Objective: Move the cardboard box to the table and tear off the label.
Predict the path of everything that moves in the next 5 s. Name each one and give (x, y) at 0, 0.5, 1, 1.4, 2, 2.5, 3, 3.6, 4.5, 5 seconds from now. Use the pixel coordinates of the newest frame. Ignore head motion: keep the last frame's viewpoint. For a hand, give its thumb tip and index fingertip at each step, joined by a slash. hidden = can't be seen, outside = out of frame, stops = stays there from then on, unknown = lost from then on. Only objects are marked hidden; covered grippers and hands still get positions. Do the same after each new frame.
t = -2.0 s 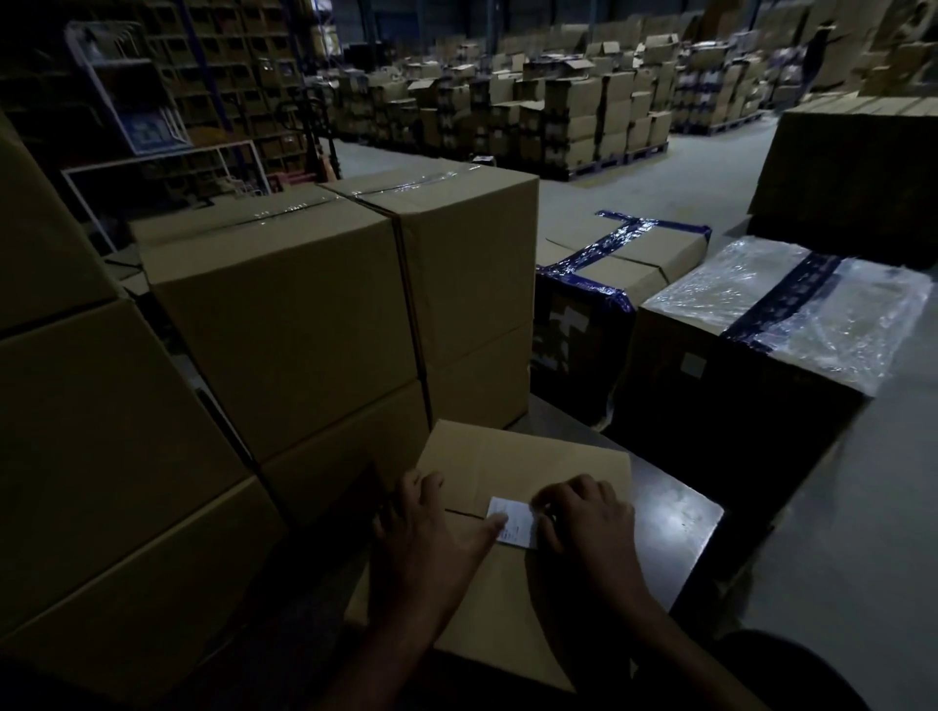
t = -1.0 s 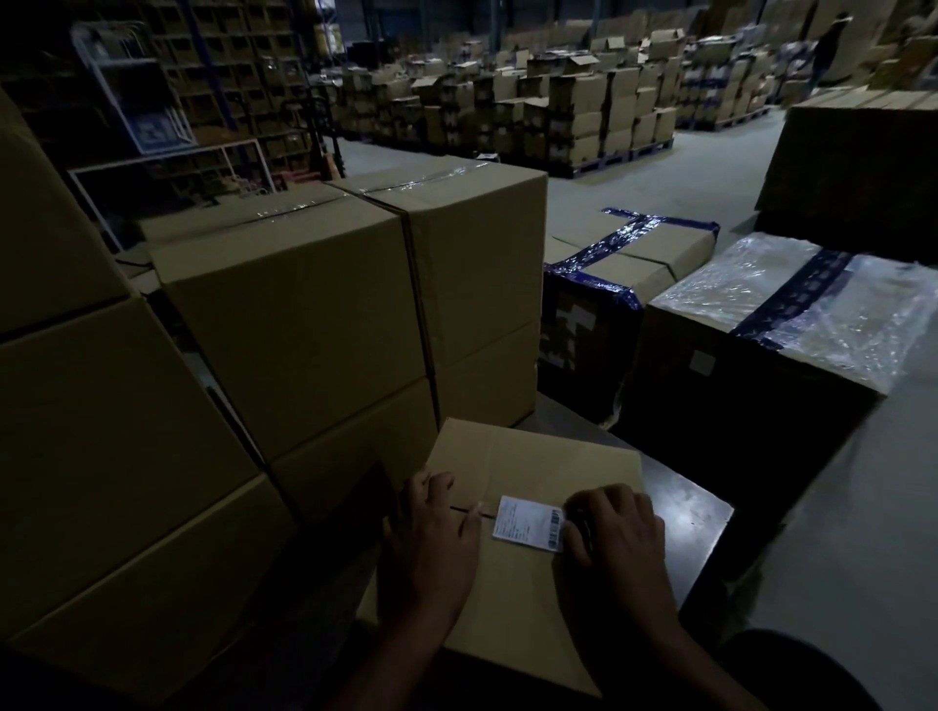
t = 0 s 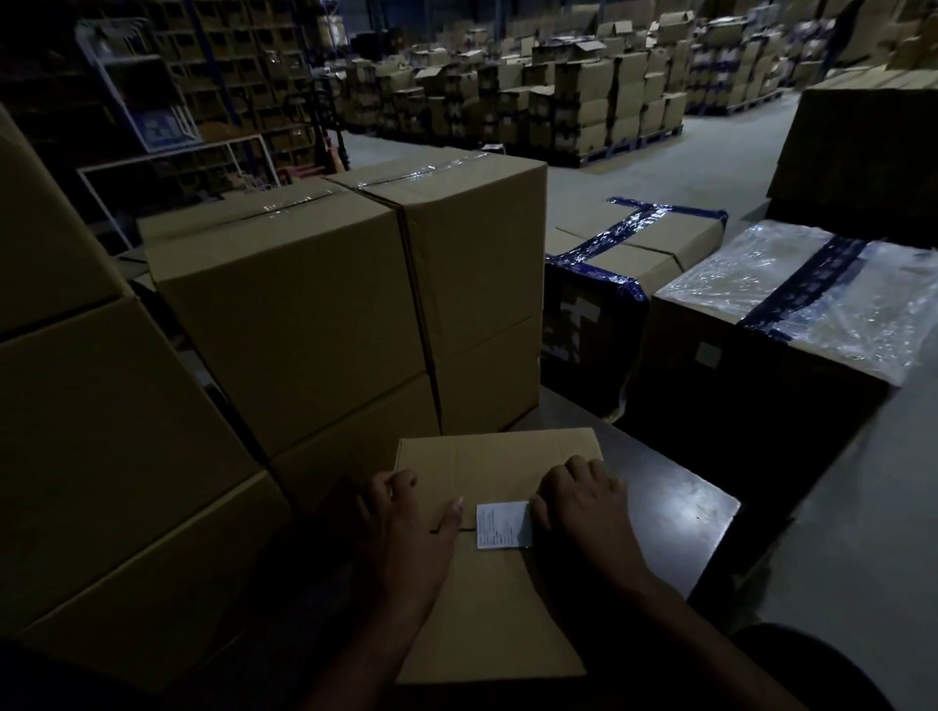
brown cardboard box: (495, 560) (494, 560) (497, 561) (496, 561) (498, 560) (496, 560) (495, 563) (505, 566) (609, 560) (609, 560)
white barcode label: (506, 525) (506, 525) (506, 525) (506, 525) (490, 534) (489, 534) (486, 532) (672, 611) outside hidden
left hand: (457, 501)/(415, 479) (457, 499)/(413, 479) (458, 499)/(414, 479) (458, 495)/(414, 473) (459, 495)/(415, 474) (443, 494)/(414, 479) (440, 491)/(410, 472) (518, 516)/(499, 486) outside (873, 675)/(855, 664)
right hand: (533, 497)/(545, 500) (524, 487)/(544, 483) (539, 548)/(541, 514) (532, 493)/(545, 494) (528, 486)/(537, 493) (510, 502)/(526, 481) (523, 510)/(531, 475) (666, 585)/(672, 554) outside outside

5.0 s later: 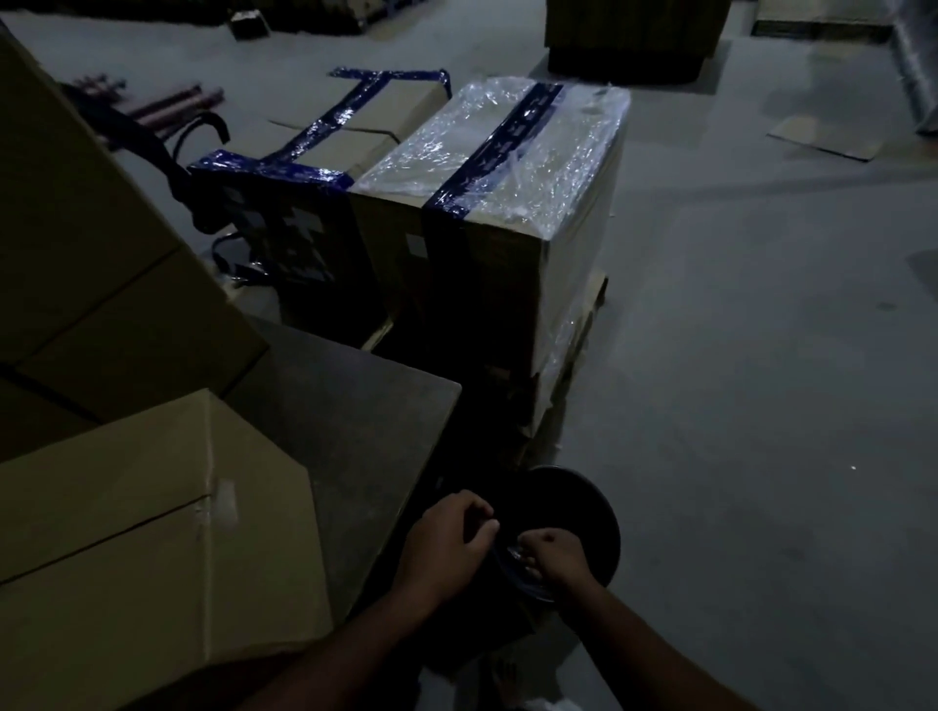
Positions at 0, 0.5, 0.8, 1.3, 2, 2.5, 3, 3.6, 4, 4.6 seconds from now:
brown cardboard box: (161, 557) (161, 557) (161, 557) (64, 656) hidden hidden outside outside outside outside
left hand: (498, 520)/(491, 515) (324, 467)/(314, 449) (123, 536)/(84, 520) outside unknown
right hand: (522, 547)/(522, 555) (331, 466)/(324, 461) (189, 542)/(216, 481) (126, 629)/(172, 524) unknown

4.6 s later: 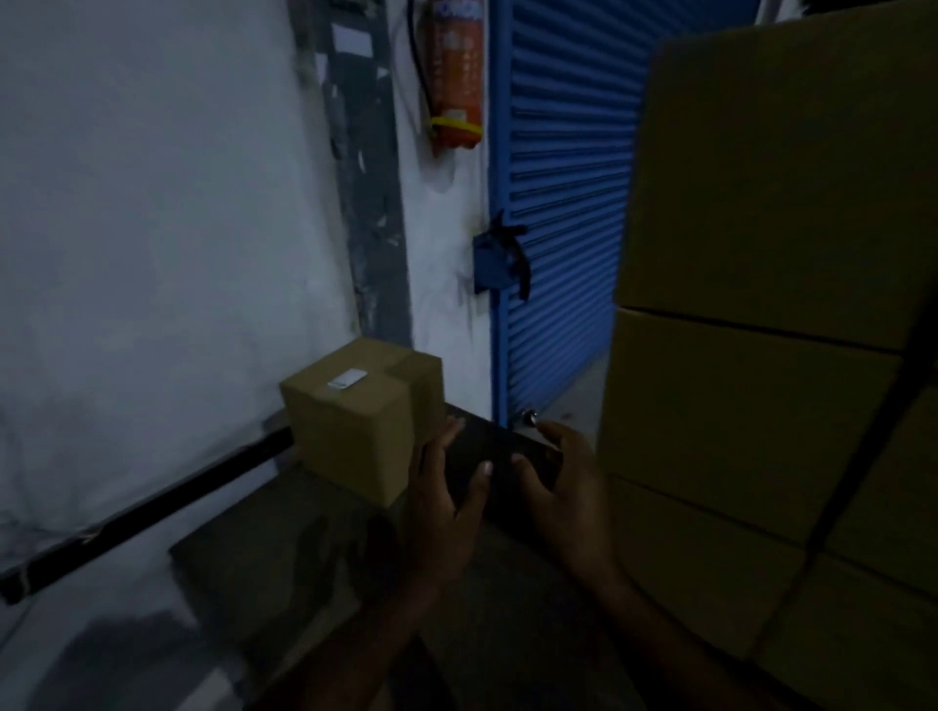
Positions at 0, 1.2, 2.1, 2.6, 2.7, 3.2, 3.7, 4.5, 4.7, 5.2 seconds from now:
brown cardboard box: (363, 416) (352, 414) outside outside outside outside outside outside outside outside
left hand: (488, 458)/(464, 416) (315, 398)/(289, 389) (482, 691)/(458, 615) outside/(635, 677) outside/(673, 695) outside outside outside outside outside
right hand: (514, 455)/(536, 419) (352, 411)/(391, 399) outside outside outside outside outside outside outside outside

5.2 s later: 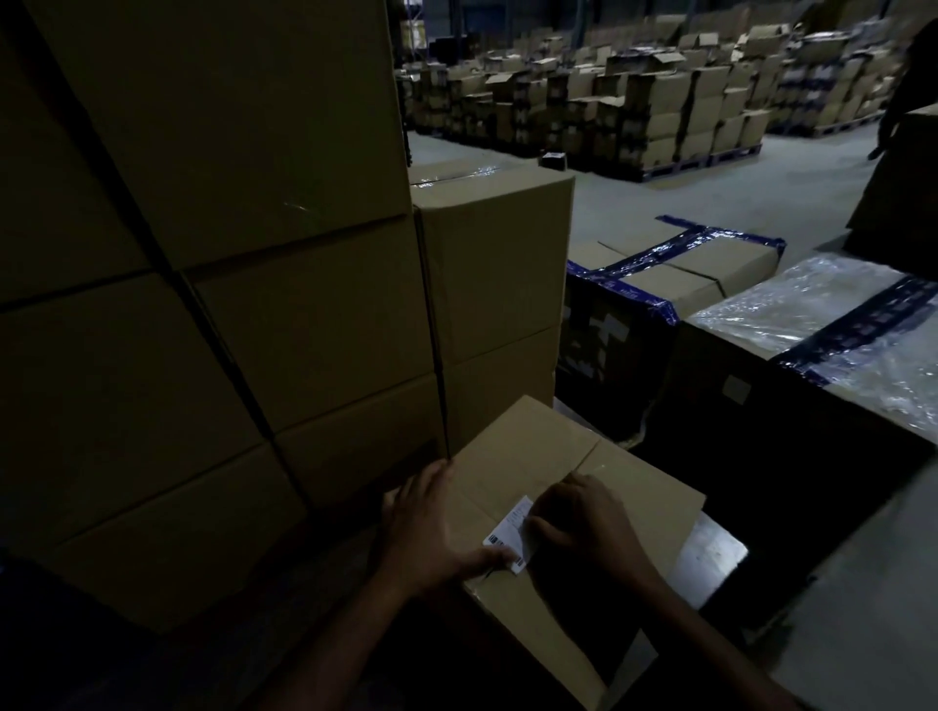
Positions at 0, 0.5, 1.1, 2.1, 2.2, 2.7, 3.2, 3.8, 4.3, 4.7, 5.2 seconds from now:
brown cardboard box: (564, 540) (542, 533) (528, 541) (529, 556) (530, 553) (540, 555) (533, 549) (517, 553) (512, 549) (500, 550) (496, 551)
white barcode label: (511, 532) (511, 532) (511, 532) (511, 532) (511, 532) (511, 532) (511, 532) (511, 532) (511, 532) (511, 532) (538, 524)
left hand: (516, 553)/(453, 450) (510, 543)/(429, 461) (505, 548)/(431, 475) (508, 607)/(437, 549) (507, 596)/(438, 529) (514, 503)/(465, 457) (512, 515)/(430, 448) (534, 532)/(452, 448) (532, 530)/(448, 458) (518, 543)/(431, 470) (516, 540)/(439, 472)
right hand: (525, 517)/(532, 515) (552, 543)/(561, 519) (525, 522)/(536, 497) (561, 533)/(568, 514) (554, 533)/(565, 511) (541, 524)/(554, 495) (536, 524)/(550, 503) (546, 536)/(567, 512) (557, 539)/(586, 519) (545, 534)/(572, 507) (542, 518)/(571, 508)

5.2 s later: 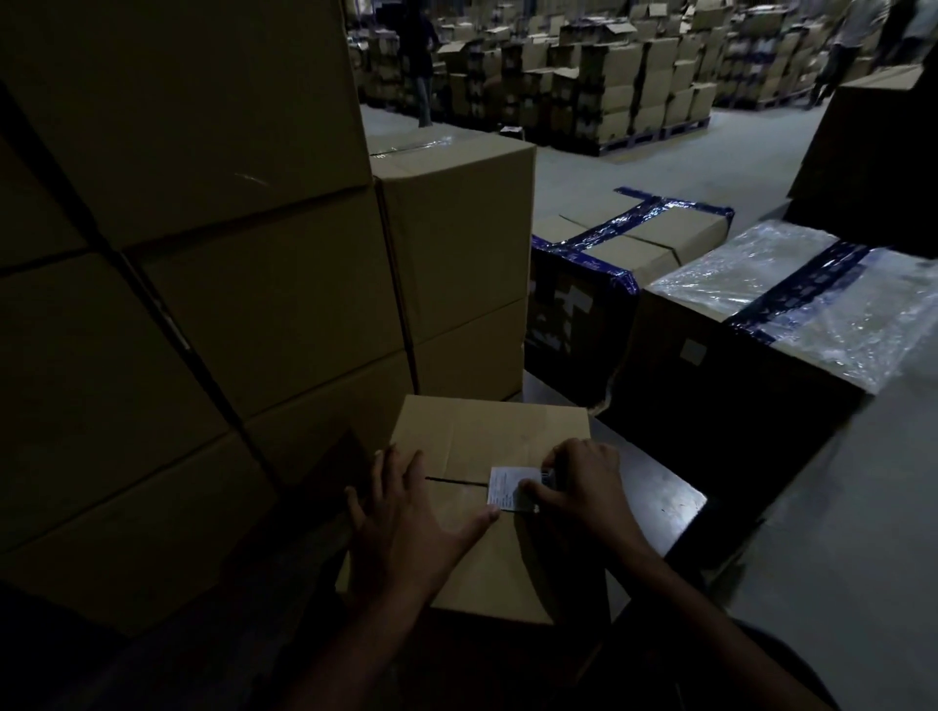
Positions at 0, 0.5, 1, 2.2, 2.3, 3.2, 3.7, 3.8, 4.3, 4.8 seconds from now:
brown cardboard box: (476, 519) (475, 519) (475, 516) (500, 517) (500, 517) (475, 525) (532, 529) (569, 491) (741, 133) outside
white barcode label: (516, 488) (516, 484) (531, 456) outside outside hidden hidden hidden hidden hidden
left hand: (497, 504)/(416, 447) (500, 506)/(416, 445) (503, 503)/(423, 436) outside/(794, 680) outside/(793, 672) (479, 491)/(412, 469) (496, 520)/(405, 470) (544, 495)/(437, 430) (807, 30)/outside outside
right hand: (520, 482)/(547, 471) (522, 465)/(526, 483) (552, 441)/(547, 440) outside outside (591, 554)/(596, 530) (670, 555)/(659, 491) (725, 488)/(715, 432) outside outside

